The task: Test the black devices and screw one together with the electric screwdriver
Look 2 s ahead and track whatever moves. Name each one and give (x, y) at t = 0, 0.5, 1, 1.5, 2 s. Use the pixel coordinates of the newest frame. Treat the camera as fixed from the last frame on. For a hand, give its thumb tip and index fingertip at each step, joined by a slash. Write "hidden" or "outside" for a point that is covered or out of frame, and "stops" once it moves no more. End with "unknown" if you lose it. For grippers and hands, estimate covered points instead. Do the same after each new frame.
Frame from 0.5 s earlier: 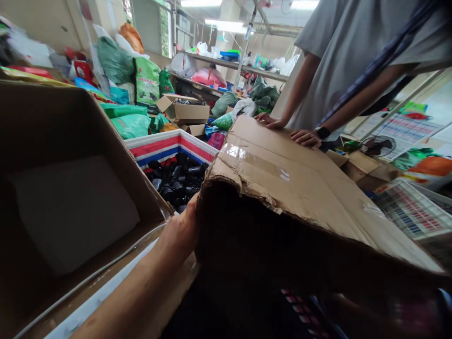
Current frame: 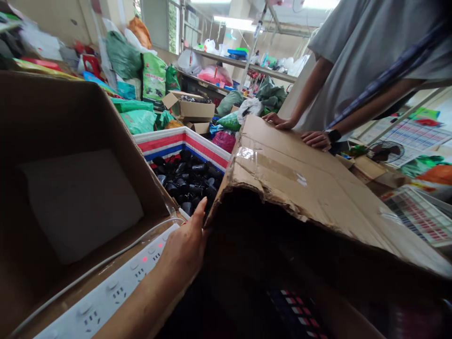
black cylindrical device with cord: hidden (252, 306) (130, 313) outside outside
left hand: (204, 227)/(204, 199) (250, 334)/(236, 261) (98, 310)/(96, 312) outside unknown

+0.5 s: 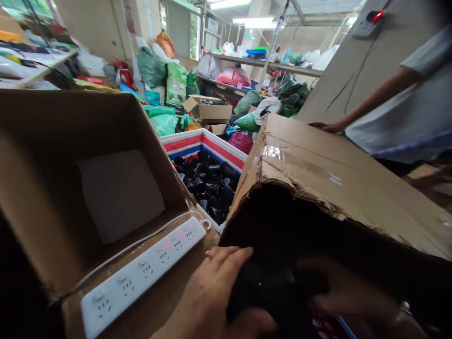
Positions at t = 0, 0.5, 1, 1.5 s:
black cylindrical device with cord: (267, 296) (160, 283) (122, 295) (128, 309)
left hand: (264, 317)/(252, 251) (139, 274)/(136, 277) (108, 300)/(114, 293) outside
right hand: (292, 290)/(280, 268) (176, 335)/(188, 240) (219, 306)/(207, 258) (212, 286)/(209, 268)

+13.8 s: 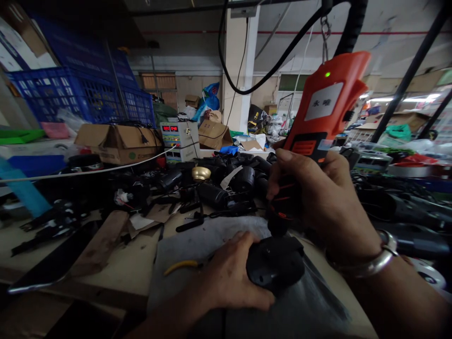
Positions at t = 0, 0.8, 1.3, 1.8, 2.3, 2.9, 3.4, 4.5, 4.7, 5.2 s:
black cylindrical device with cord: (275, 262) (275, 261) (273, 277) (269, 280) (279, 270) (283, 295) (276, 259) (276, 257) (289, 273) (289, 275)
orange electric screwdriver: (316, 137) (303, 136) (371, 112) (369, 132) (356, 137) (375, 134) outside (435, 143) hidden (331, 137)
left hand: (273, 305)/(264, 248) (272, 301)/(262, 248) (254, 260)/(251, 246) (262, 275)/(252, 253) (287, 320)/(267, 253) (248, 300)/(279, 257) (275, 236)/(281, 238) (279, 292)/(266, 248) (282, 318)/(278, 264) (285, 318)/(278, 273)
right hand: (279, 149)/(283, 180) (264, 162)/(276, 184) (324, 123)/(323, 140) (333, 145)/(321, 172) (316, 149)/(312, 186) (327, 145)/(324, 167) (368, 162)/(374, 178) (350, 156)/(353, 177) (347, 148)/(344, 174) (294, 149)/(297, 167)

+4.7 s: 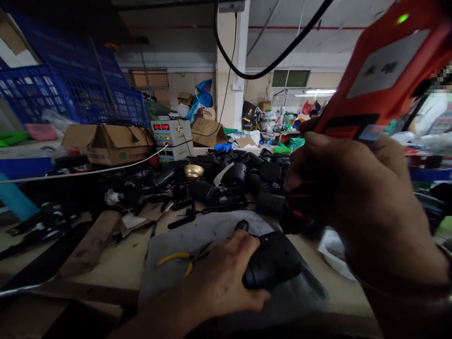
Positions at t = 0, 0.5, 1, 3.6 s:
orange electric screwdriver: (357, 118) (296, 129) (291, 131) hidden
right hand: (306, 139)/(306, 163) (265, 142)/(270, 160) (261, 143)/(267, 162) unknown

